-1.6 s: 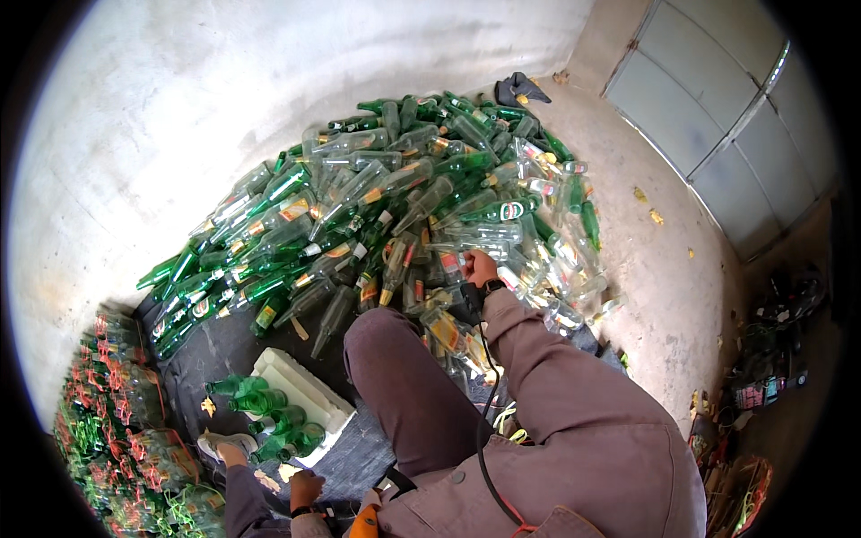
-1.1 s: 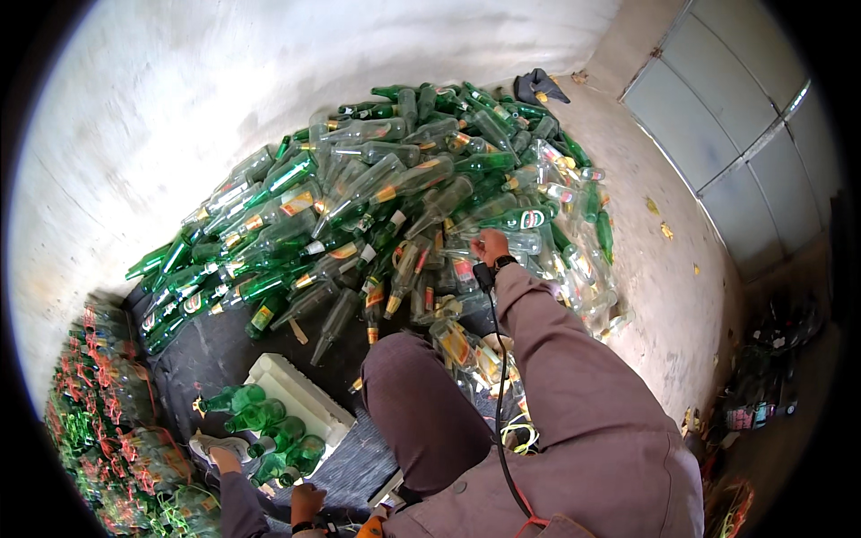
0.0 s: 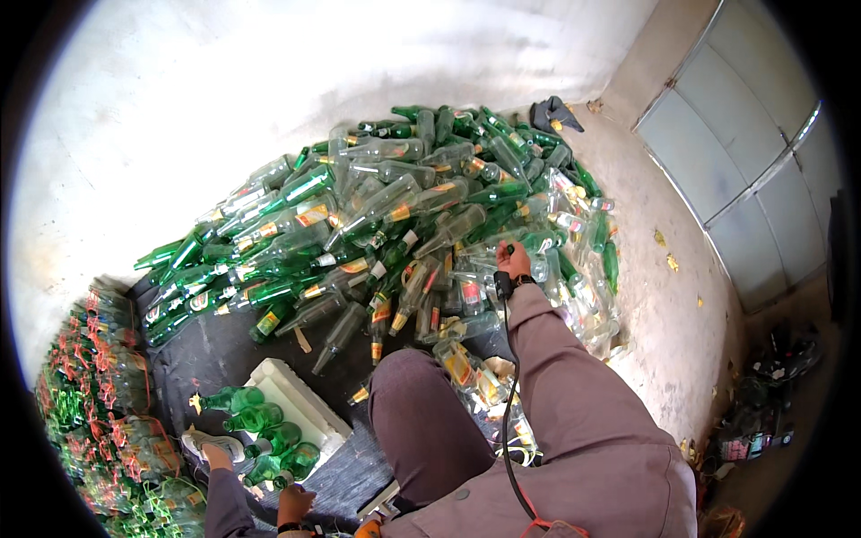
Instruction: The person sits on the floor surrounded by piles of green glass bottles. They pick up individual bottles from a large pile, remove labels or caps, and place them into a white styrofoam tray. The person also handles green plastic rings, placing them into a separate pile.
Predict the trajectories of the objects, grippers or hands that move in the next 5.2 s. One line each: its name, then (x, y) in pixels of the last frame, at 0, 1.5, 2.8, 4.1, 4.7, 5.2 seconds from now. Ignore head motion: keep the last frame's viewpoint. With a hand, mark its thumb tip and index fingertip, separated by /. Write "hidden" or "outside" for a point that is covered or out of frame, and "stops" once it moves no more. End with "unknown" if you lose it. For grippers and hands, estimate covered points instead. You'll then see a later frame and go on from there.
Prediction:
green glass bottle with white and red label: (534, 243) (148, 476) (223, 446) (250, 442) stops
left hand: (313, 493)/(307, 499) (158, 454)/(149, 451) (210, 426)/(207, 424) (248, 436)/(239, 429) (238, 444)/(227, 434) (214, 442)/(205, 434)
right hand: (515, 240)/(512, 240) (201, 430)/(217, 443) (294, 295)/(295, 296) (277, 316)/(280, 315) (309, 270)/(311, 270) (270, 307)/(274, 306)

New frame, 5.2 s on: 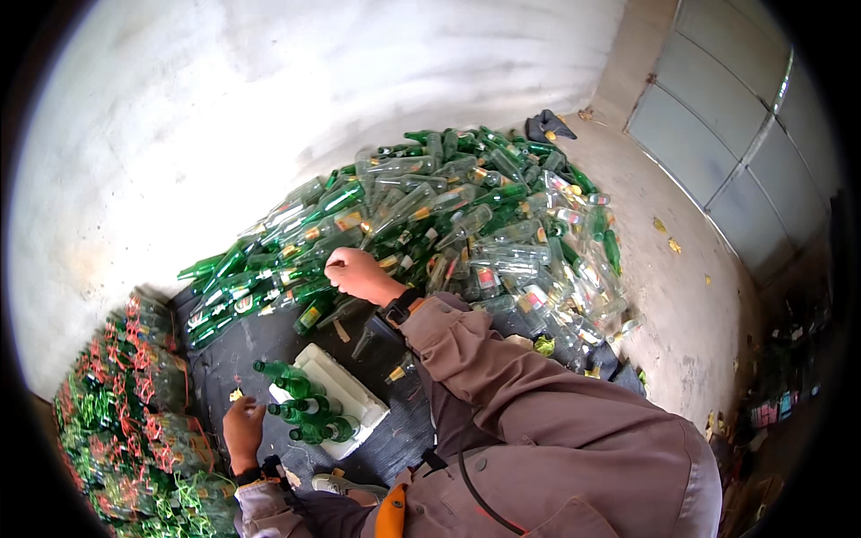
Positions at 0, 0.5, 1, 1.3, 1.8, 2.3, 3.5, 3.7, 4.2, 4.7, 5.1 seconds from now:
green glass bottle with white neck label: hidden hidden hidden hidden hidden hidden (419, 257) (419, 257) (430, 273) (423, 280) (303, 259)
left hand: (261, 409)/(251, 403) (203, 426)/(198, 421) (215, 415)/(211, 411) (212, 430)/(208, 426) (220, 424)/(215, 420) (226, 415)/(221, 412) (234, 405)/(226, 405) (239, 396)/(231, 394) (236, 400)/(233, 398) (237, 394)/(232, 391) (229, 383)/(218, 374)
right hand: (326, 271)/(328, 274) (402, 212)/(403, 216) (487, 314)/(489, 318) (456, 343)/(458, 346) (437, 322)/(439, 327) (405, 306)/(405, 301) (396, 312)/(398, 313) (401, 315)/(404, 316) (406, 307)/(412, 302) (428, 256)/(427, 260) (328, 247)/(325, 246)

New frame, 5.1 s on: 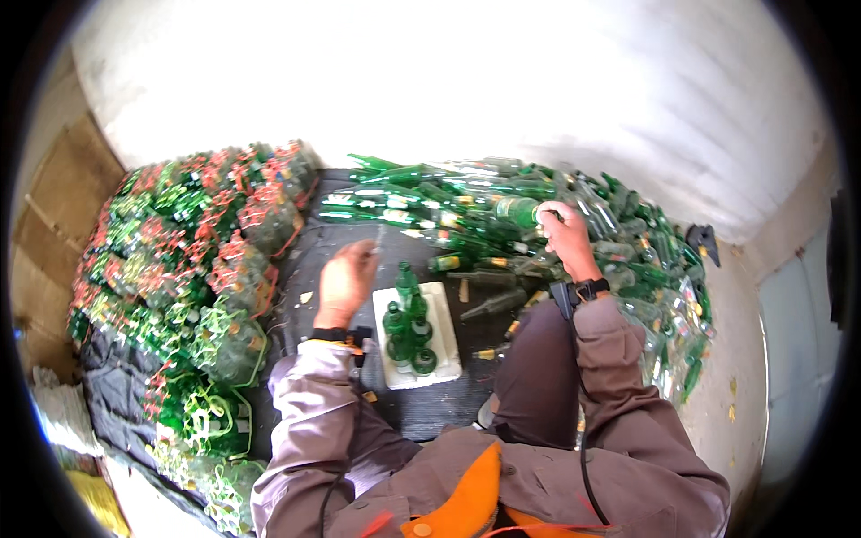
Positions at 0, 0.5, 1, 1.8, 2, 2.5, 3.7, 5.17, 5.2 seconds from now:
green glass bottle with white neck label: (519, 211) (346, 257) (368, 272) (387, 288) (390, 291) (392, 294) stops
left hand: (377, 260)/(371, 246) (377, 258)/(367, 231) (372, 276)/(363, 260) (383, 290)/(379, 275) (387, 293)/(382, 279) (390, 297)/(385, 285) (372, 291)/(381, 282) (375, 293)/(373, 289) (374, 293)/(373, 288)
right hand: (541, 216)/(536, 214) (382, 242)/(375, 230) (401, 278)/(398, 255) (406, 278)/(408, 268) (408, 277)/(410, 268) (412, 277)/(411, 265) (468, 280)/(465, 266) (571, 211)/(569, 209) (578, 210)/(575, 209)

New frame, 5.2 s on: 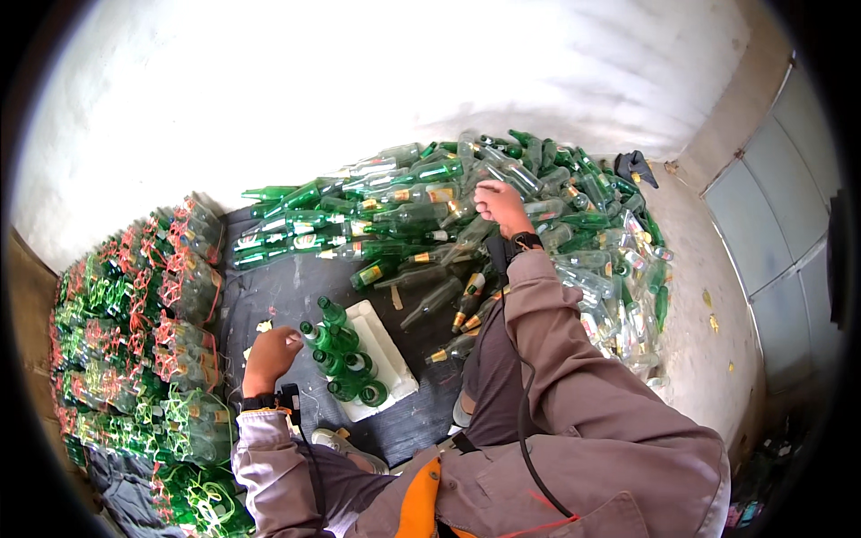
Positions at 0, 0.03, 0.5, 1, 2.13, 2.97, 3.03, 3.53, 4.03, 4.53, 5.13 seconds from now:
green glass bottle with white neck label: hidden hidden (527, 233) (527, 233) (527, 233) (527, 233) (527, 233) (529, 233) (521, 245) (520, 261) (521, 281)
left hand: (299, 344)/(297, 339) (298, 344)/(297, 338) (290, 351)/(287, 341) (274, 361)/(272, 347) (272, 367)/(268, 352) (271, 354)/(267, 341) (271, 353)/(268, 341) (276, 351)/(274, 340) stops
right hand: (480, 190)/(477, 188) (487, 187)/(484, 185) (541, 304)/(538, 311) (516, 360)/(518, 361) (507, 334)/(506, 343) (509, 253)/(506, 258) (509, 249)/(505, 255) (509, 246)/(504, 251) (500, 261)/(496, 267) (503, 277)/(495, 285) (519, 284)/(510, 292)

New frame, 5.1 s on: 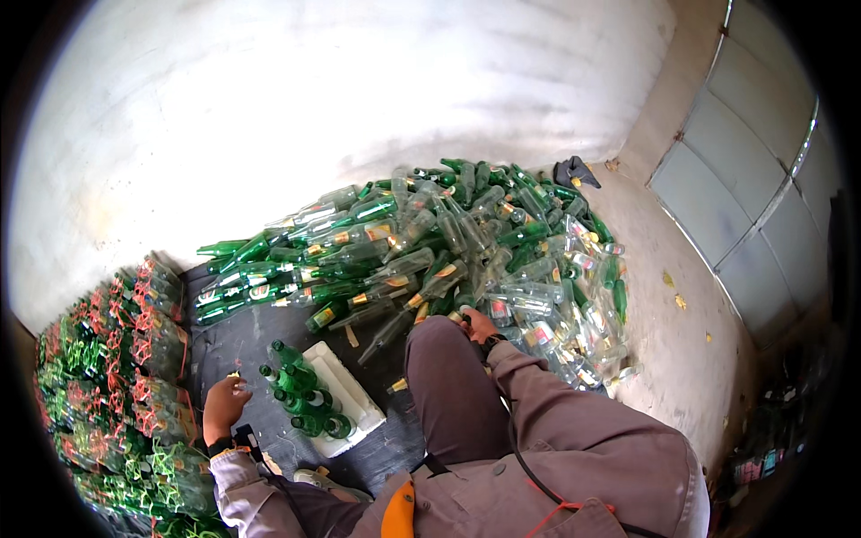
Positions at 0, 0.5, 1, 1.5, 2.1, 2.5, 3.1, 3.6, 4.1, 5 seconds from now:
green glass bottle with white neck label: (464, 301) (465, 268) (365, 261) (350, 388) (339, 400) (339, 403) (341, 402) stops
left hand: (246, 396)/(242, 384) (252, 392)/(247, 381) (250, 392)/(244, 380) (250, 398)/(245, 387) (250, 398)/(244, 387) (251, 398)/(245, 387) (253, 397)/(248, 385) (252, 400)/(246, 388) (253, 401)/(247, 389) (206, 401)/(203, 387)
right hand: (466, 305)/(460, 314) (482, 272)/(480, 275) (413, 233)/(415, 240) (346, 362)/(354, 359) (339, 385)/(350, 379) (339, 397)/(348, 389) (348, 406)/(346, 390) (352, 404)/(346, 390) (352, 359)/(346, 348) (460, 330)/(457, 338)

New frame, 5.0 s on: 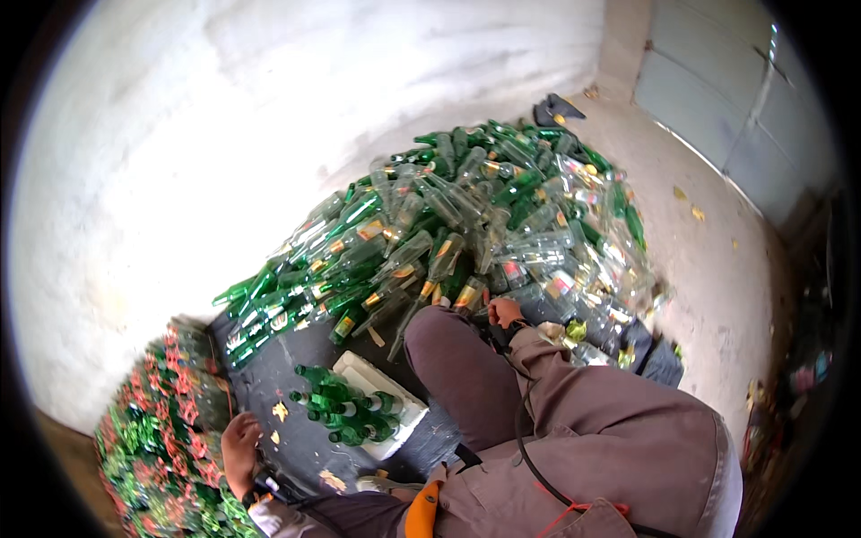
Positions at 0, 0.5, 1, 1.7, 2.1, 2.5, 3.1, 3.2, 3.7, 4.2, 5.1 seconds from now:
green glass bottle with white and yellow labels: (457, 277) (457, 277) (457, 277) (459, 282) (461, 280) (462, 281) (474, 272) (476, 271) (482, 271) (444, 281) (372, 299)
left hand: (255, 429)/(250, 417) (273, 435)/(271, 428) (280, 431)/(277, 424) (287, 427)/(283, 419) (290, 426)/(286, 418) (292, 422)/(287, 414) (295, 417)/(290, 408) (295, 416)/(290, 407) (295, 410)/(289, 402) (300, 401)/(295, 390) (301, 391)/(296, 384)
right hand: (490, 298)/(488, 307) (477, 329)/(474, 335) (456, 324)/(456, 325) (445, 308)/(444, 315) (442, 302)/(446, 312) (444, 305)/(444, 314) (464, 286)/(462, 294) (467, 284)/(463, 292) (481, 275)/(476, 284) (491, 241)/(490, 249) (381, 255)/(377, 248)

